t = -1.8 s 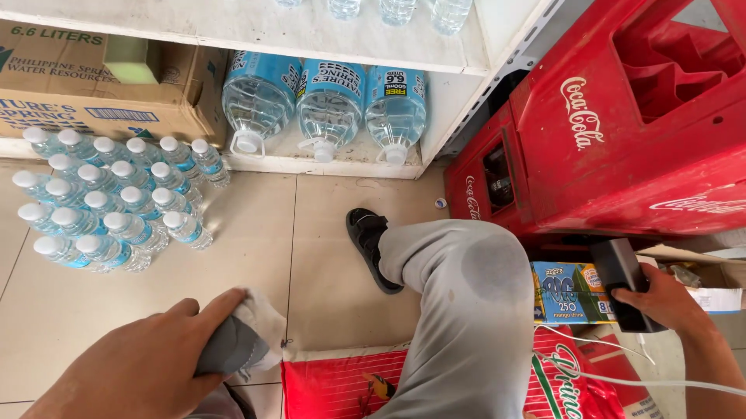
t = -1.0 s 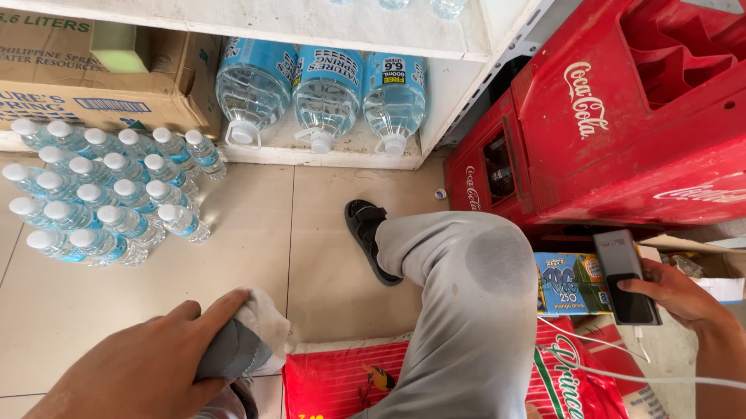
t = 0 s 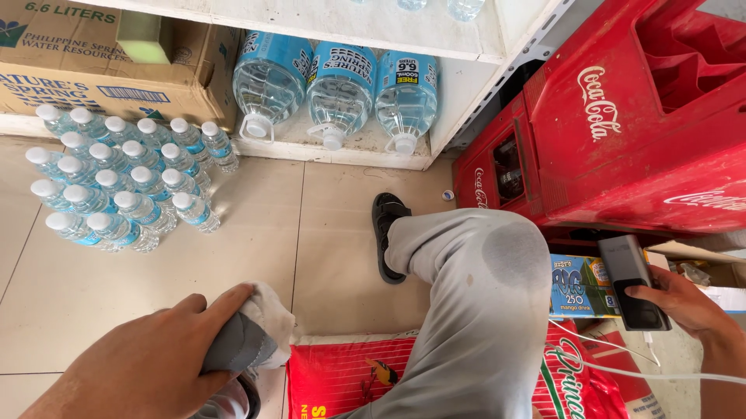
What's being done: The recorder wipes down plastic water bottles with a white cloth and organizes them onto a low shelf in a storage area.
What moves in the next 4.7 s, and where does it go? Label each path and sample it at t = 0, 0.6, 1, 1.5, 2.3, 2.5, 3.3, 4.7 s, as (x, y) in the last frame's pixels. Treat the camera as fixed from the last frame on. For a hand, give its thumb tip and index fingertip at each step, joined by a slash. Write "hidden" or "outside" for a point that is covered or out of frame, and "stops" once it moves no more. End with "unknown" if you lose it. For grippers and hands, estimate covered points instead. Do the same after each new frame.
white and gray cloth: (254, 331) (253, 329) (252, 330) (254, 332) (252, 334) (253, 333) (252, 333) (293, 357)
left hand: (227, 383)/(243, 288) (227, 386)/(243, 287) (226, 385)/(242, 286) (224, 387)/(241, 288) (224, 389)/(242, 292) (224, 391)/(241, 294) (222, 388)/(240, 290) (244, 397)/(274, 308)
right hand: (627, 288)/(624, 271) (626, 289)/(624, 270) (628, 288)/(625, 271) (631, 288)/(626, 273) (633, 286)/(629, 271) (633, 287)/(629, 269) (635, 283)/(629, 268) (406, 310)/(402, 301)

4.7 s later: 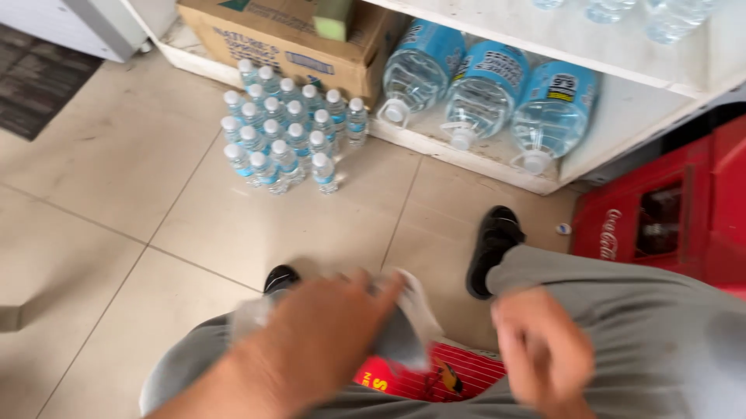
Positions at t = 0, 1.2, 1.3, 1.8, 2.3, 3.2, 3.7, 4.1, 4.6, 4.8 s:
white and gray cloth: (402, 326) (320, 304) (315, 303) (360, 161) (390, 95) (348, 27) (420, 101) (380, 82) (314, 34) (304, 22)
small water bottle with blue label: (324, 173) (369, 153) (370, 147) outside outside (397, 105) outside (391, 37) (369, 107) (376, 99)
right hand: (514, 326)/(510, 317) (370, 141)/(387, 126) (374, 134)/(386, 119) outside outside (403, 84)/(386, 83) outside (427, 48)/(422, 20) (367, 138)/(374, 67) (392, 87)/(365, 93)

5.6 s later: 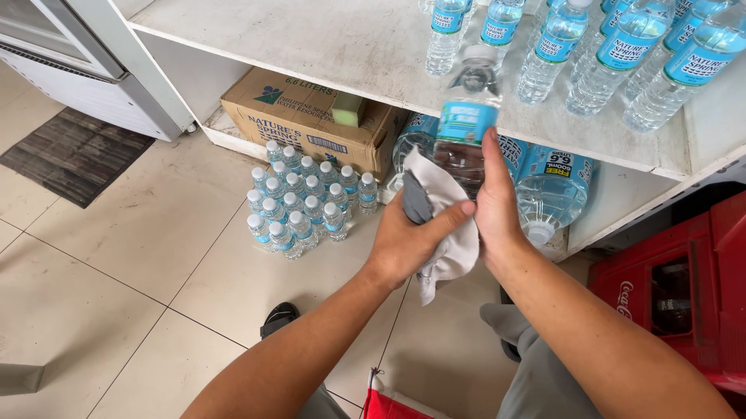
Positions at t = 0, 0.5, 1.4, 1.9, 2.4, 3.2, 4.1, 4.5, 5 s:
white and gray cloth: (441, 221) (423, 229) (354, 178) (437, 231) (430, 241) (363, 206) (428, 229) (449, 238) (405, 215)
small water bottle with blue label: (466, 134) (433, 160) (409, 241) (446, 150) (453, 151) (388, 232) (437, 168) (461, 143) (410, 168)
left hand: (463, 207)/(449, 186) (441, 197)/(444, 186) (372, 158)/(367, 149) (456, 209)/(441, 187) (451, 225)/(441, 212) (375, 177)/(373, 167) (441, 205)/(430, 191) (474, 231)/(446, 201) (425, 191)/(411, 171)
right hand: (496, 134)/(451, 143) (468, 148)/(430, 152) (409, 247)/(400, 208) (474, 143)/(443, 149) (480, 148)/(446, 143) (415, 232)/(408, 192) (462, 167)/(423, 174) (488, 139)/(477, 126) (446, 191)/(435, 159)

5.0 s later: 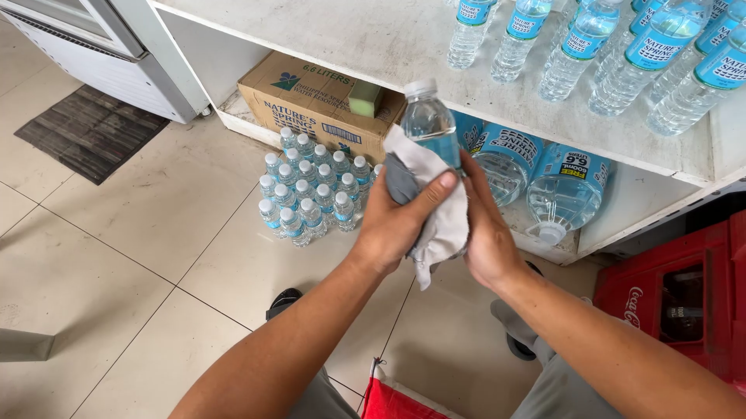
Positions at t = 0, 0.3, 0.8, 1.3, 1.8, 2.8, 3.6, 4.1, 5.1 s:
white and gray cloth: (427, 204) (396, 177) (369, 154) (411, 177) (459, 228) (422, 194) (417, 194) (466, 231) (375, 160)
small water bottle with blue label: (434, 157) (420, 212) (416, 221) (436, 210) (529, 136) (433, 202) (435, 214) (486, 150) (417, 229)
left hand: (450, 180)/(434, 160) (417, 157)/(405, 144) (388, 132)/(386, 127) (431, 161)/(427, 153) (465, 191)/(477, 202) (445, 180)/(433, 163) (425, 163)/(415, 162) (493, 221)/(473, 219) (390, 141)/(388, 141)
right hand: (469, 182)/(458, 149) (435, 229)/(433, 179) (431, 234)/(411, 208) (443, 200)/(436, 195) (544, 152)/(528, 131) (456, 200)/(449, 159) (468, 198)/(430, 189) (515, 156)/(468, 148) (444, 210)/(400, 218)

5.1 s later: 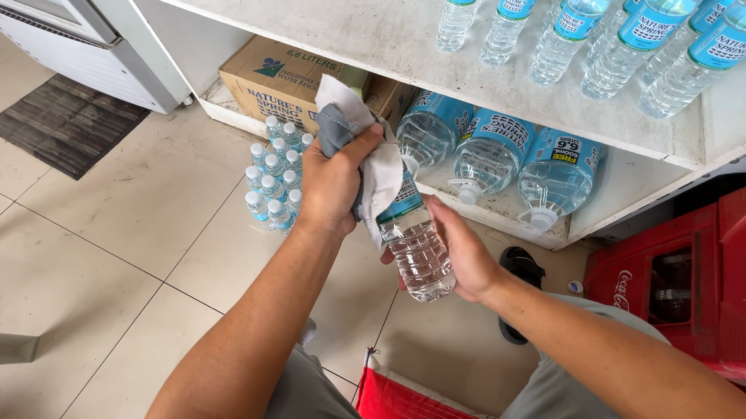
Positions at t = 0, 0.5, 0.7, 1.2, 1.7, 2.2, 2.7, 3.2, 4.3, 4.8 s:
white and gray cloth: (361, 149) (419, 185) (453, 210) (466, 208) (422, 192) (365, 153) (381, 155) (466, 220) (386, 189) (399, 189)
small water bottle with blue label: (407, 221) (431, 159) (468, 134) (487, 127) (436, 164) (410, 224) (426, 206) (491, 126) (412, 260) (424, 198)
left hand: (377, 128)/(375, 129) (434, 160)/(423, 155) (479, 196)/(453, 176) (489, 230)/(454, 191) (451, 175)/(440, 159) (385, 133)/(382, 132) (393, 132)/(391, 125) (499, 235)/(458, 180) (401, 160)/(391, 154) (420, 167)/(408, 166)
right hand: (434, 201)/(389, 210) (461, 168)/(439, 168) (501, 138)/(460, 142) (522, 126)/(478, 130) (465, 181)/(459, 146) (432, 216)/(395, 214) (428, 201)/(416, 192) (529, 131)/(478, 126) (409, 266)/(395, 214) (434, 205)/(426, 174)

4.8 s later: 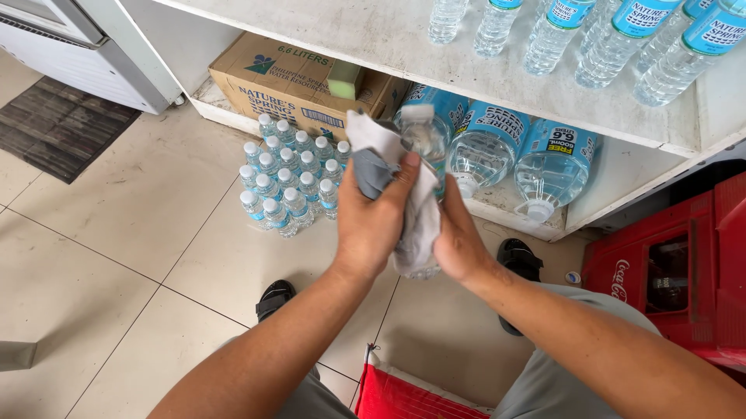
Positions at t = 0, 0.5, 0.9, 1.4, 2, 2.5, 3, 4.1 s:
white and gray cloth: (394, 184) (457, 221) (449, 228) (395, 174) (365, 150) (429, 204) (464, 219) (360, 165)
small water bottle with blue label: (420, 192) (473, 131) (470, 135) (415, 218) (425, 226) (441, 161) (484, 126) (412, 238)
left hand: (414, 161)/(402, 160) (491, 242)/(447, 192) (480, 243)/(463, 196) (423, 161)/(403, 145) (384, 133)/(377, 128) (451, 182)/(436, 168) (470, 245)/(451, 190) (375, 137)/(369, 138)
right hand: (430, 199)/(421, 167) (509, 126)/(460, 127) (506, 133)/(469, 130) (444, 209)/(427, 166) (439, 200)/(406, 190) (477, 156)/(428, 158) (528, 109)/(462, 122) (423, 220)/(385, 198)

